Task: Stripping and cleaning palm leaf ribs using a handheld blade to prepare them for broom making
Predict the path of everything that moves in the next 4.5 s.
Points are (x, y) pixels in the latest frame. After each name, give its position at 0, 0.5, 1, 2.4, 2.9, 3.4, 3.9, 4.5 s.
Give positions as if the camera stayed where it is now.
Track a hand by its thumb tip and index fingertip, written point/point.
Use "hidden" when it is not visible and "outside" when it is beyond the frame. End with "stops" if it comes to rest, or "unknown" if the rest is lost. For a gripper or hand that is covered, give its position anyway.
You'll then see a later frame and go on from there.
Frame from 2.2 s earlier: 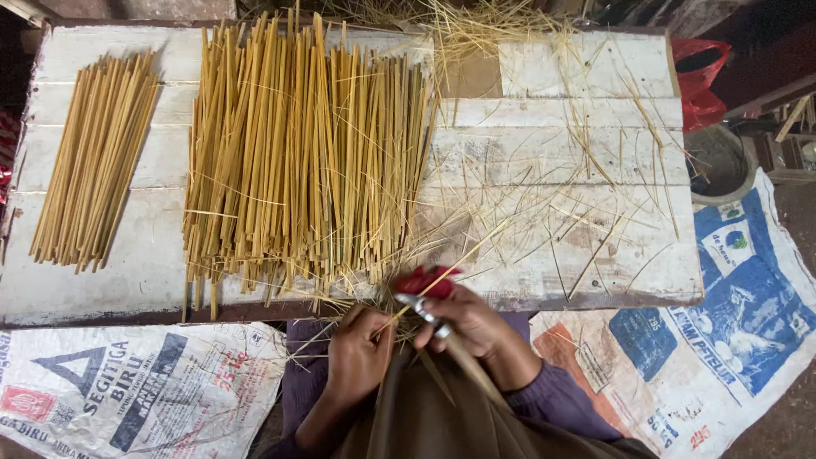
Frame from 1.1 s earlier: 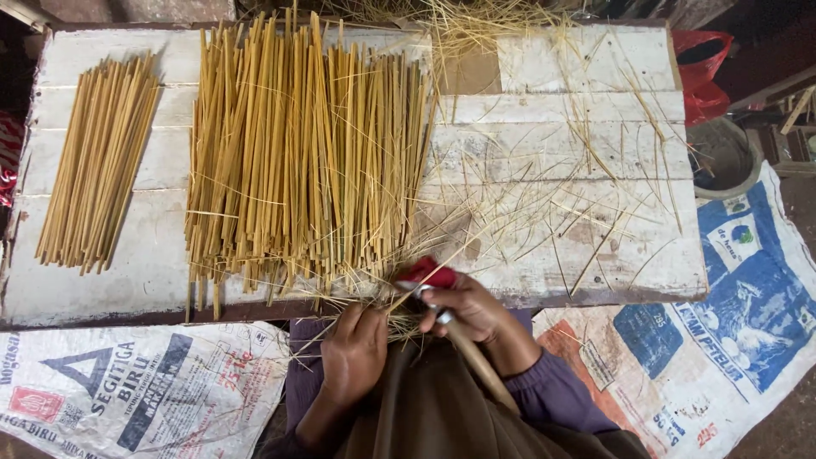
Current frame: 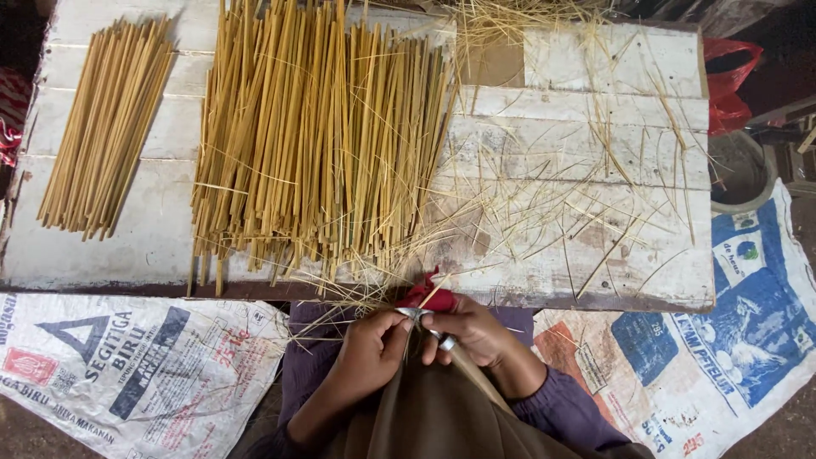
wooden-handled knife: (459, 356) (527, 324) (507, 335) (486, 332) (488, 324) (462, 338) (505, 309) (480, 325)
thin yellow palm rib: (405, 321) (376, 267) (366, 289) (410, 311) stops
left hand: (406, 324)/(413, 323) (369, 297)/(391, 288) (390, 276)/(392, 268) (395, 330)/(398, 327) (395, 331)/(404, 313) (390, 330)/(398, 315) (391, 335)/(400, 324) (388, 334)/(400, 325)
right hand: (421, 323)/(411, 313) (510, 265)/(495, 240) (498, 263)/(464, 255) (454, 282)/(437, 254) (455, 278)/(442, 248) (426, 299)/(408, 272) (476, 254)/(455, 230) (453, 279)/(440, 251)

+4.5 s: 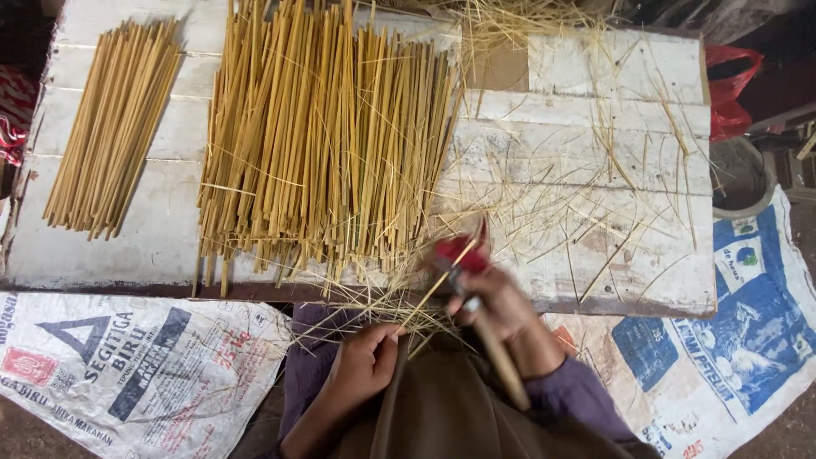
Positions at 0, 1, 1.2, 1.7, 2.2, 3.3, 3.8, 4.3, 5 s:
wooden-handled knife: (485, 328) (533, 308) (459, 348) (482, 329) (495, 324) (450, 357) (492, 332) (454, 353) (535, 309)
thin yellow palm rib: (411, 315) (404, 317) (409, 309) (407, 312) (405, 315) (384, 331) (370, 345) (374, 337) (355, 309)
left hand: (393, 337)/(404, 328) (390, 337)/(397, 327) (396, 327)/(400, 321) (395, 327)/(396, 322) (391, 331)/(389, 330) (395, 324)/(399, 320) (398, 327)/(400, 324) (400, 323)/(402, 318) (348, 322)/(341, 308)
right hand: (458, 282)/(444, 254) (509, 244)/(492, 212) (422, 311)/(405, 291) (455, 281)/(437, 257) (465, 275)/(449, 253) (412, 323)/(404, 310) (467, 280)/(448, 255) (418, 320)/(414, 310) (527, 254)/(508, 231)

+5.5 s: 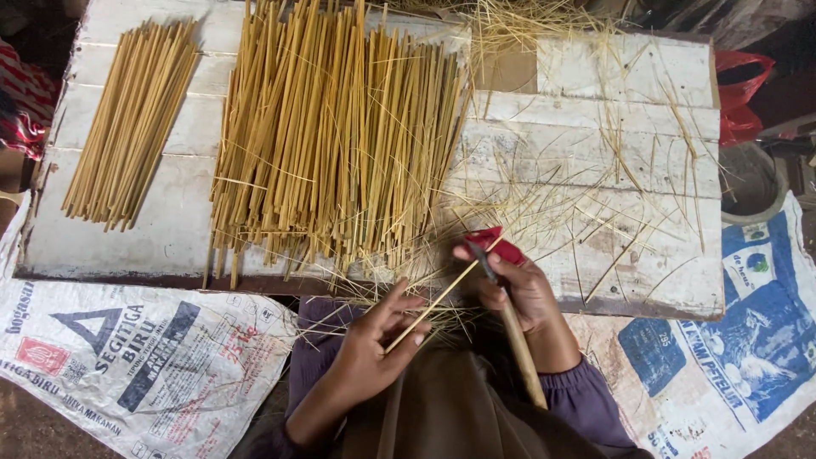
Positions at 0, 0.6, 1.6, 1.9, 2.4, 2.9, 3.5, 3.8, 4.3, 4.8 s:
wooden-handled knife: (511, 321) (538, 308) (524, 311) (467, 338) (511, 325) (463, 340) (452, 344) (506, 314) (541, 282) (519, 298)
thin yellow palm rib: (442, 296) (457, 282) (445, 284) (445, 277) (442, 279) (434, 272) (428, 271) (431, 277) (323, 188) hidden
left hand: (420, 340)/(400, 274) (384, 347)/(386, 349) (391, 333)/(401, 331) (403, 322)/(406, 317) (402, 322)/(404, 316) (394, 322)/(399, 319) (394, 309)/(400, 303) (356, 343)/(361, 343) (235, 328)/(241, 326) (106, 224)/(73, 211)
right hand: (490, 260)/(469, 248) (515, 245)/(499, 228) (496, 249)/(483, 227) (438, 295)/(423, 270) (481, 263)/(466, 243) (426, 299)/(410, 277) (414, 304)/(399, 291) (474, 261)/(457, 242) (527, 213)/(517, 195) (502, 240)/(494, 227)

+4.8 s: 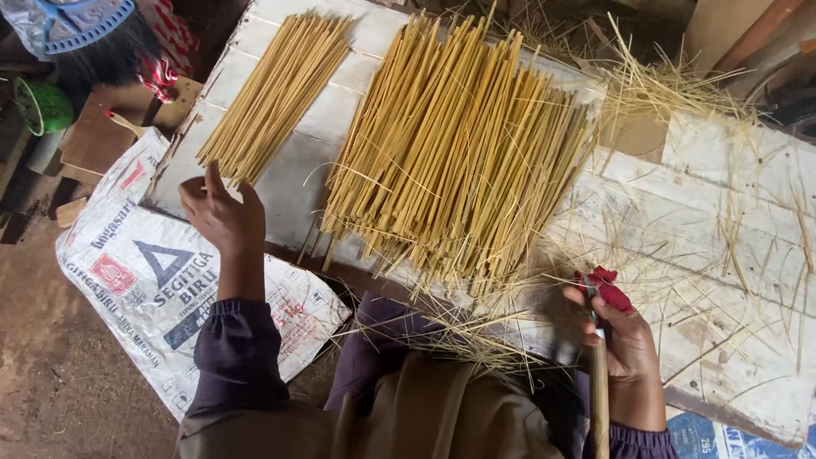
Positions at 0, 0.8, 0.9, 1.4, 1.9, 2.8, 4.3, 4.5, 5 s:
wooden-handled knife: (599, 367) (584, 378) (586, 379) (585, 390) (608, 403) (569, 395) (563, 410) (668, 386) (624, 390)
thin yellow palm rib: hidden hidden hidden hidden (567, 266) (546, 311) (547, 320) (563, 335) (552, 327)
left hand: (234, 184)/(213, 166) (307, 150)/(264, 109) (378, 180)/(354, 145) (474, 205)/(476, 211) (465, 321)/(477, 312) (487, 353)/(487, 351) (493, 357)/(495, 354) (482, 372)/(481, 375) (480, 363)/(480, 362)
right hand: (594, 304)/(590, 289) (578, 318)/(574, 305) (583, 322)/(584, 309) (576, 324)/(577, 311) (616, 325)/(587, 289) (550, 330)/(525, 314) (529, 351)/(511, 328) (672, 302)/(663, 274) (610, 322)/(592, 291)

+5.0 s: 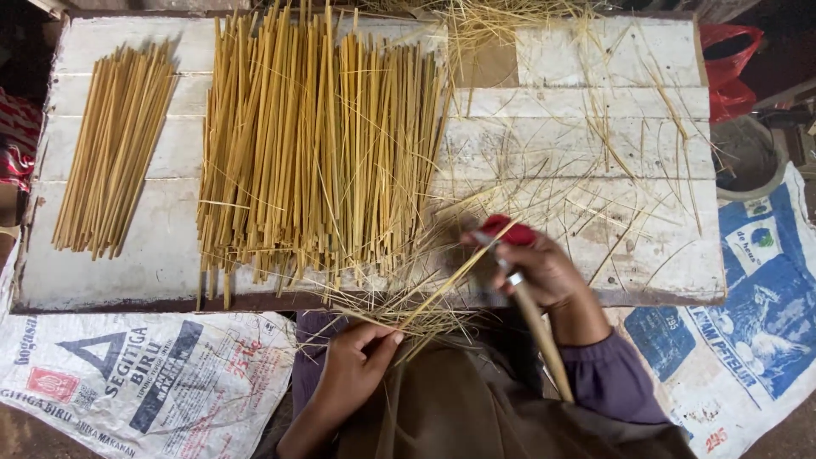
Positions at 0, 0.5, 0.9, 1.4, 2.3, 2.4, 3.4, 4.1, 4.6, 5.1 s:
wooden-handled knife: (530, 311) (548, 307) (546, 290) (552, 293) (511, 314) (556, 286) (542, 296) (456, 343) (454, 342) (465, 341)
thin yellow palm rib: (456, 277) (437, 248) (457, 274) (453, 279) (447, 272) (443, 278) (445, 274) (445, 268) (438, 265) (408, 306)
left hand: (398, 337)/(402, 335) (381, 322)/(392, 306) (398, 336)/(402, 333) (392, 339)/(391, 337) (391, 329)/(393, 322) (382, 338)/(384, 332) (385, 330)/(383, 322) (400, 311)/(396, 304) (393, 307)/(391, 300) (403, 319)/(402, 292)
right hand: (499, 253)/(481, 228) (533, 235)/(512, 202) (522, 227)/(498, 193) (527, 223)/(513, 211) (476, 261)/(456, 234) (535, 211)/(517, 197) (518, 228)/(500, 206) (417, 305)/(405, 293) (412, 303)/(400, 288) (427, 300)/(413, 288)

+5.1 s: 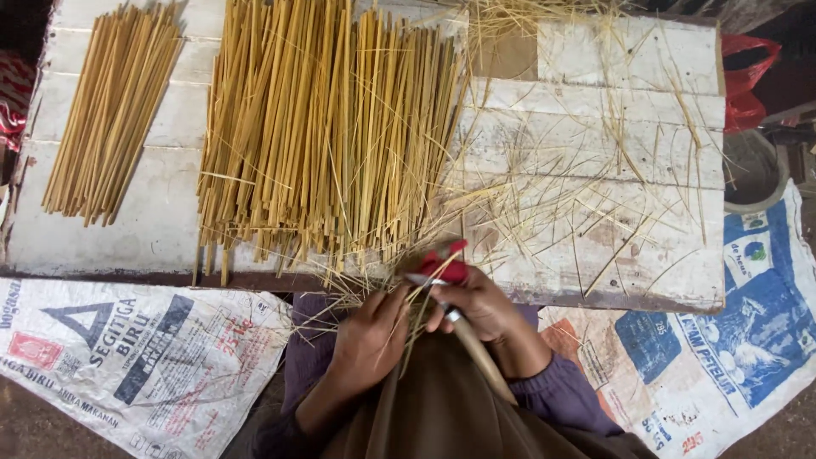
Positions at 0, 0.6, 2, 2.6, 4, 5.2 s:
wooden-handled knife: (467, 335) (485, 328) (532, 321) (507, 323) (496, 316) (507, 306)
thin yellow palm rib: (411, 297) (406, 307) (343, 281) (448, 266) (417, 296) (411, 306)
left hand: (405, 310)/(406, 283) (404, 315)/(404, 314) (361, 281)/(371, 266) (370, 340)/(361, 300) (389, 329)/(393, 324) (389, 337)/(399, 320)
right hand: (431, 292)/(416, 279) (451, 280)/(440, 258) (530, 253)/(501, 245) (482, 262)/(464, 242) (462, 263)/(444, 235) (480, 246)/(456, 219)

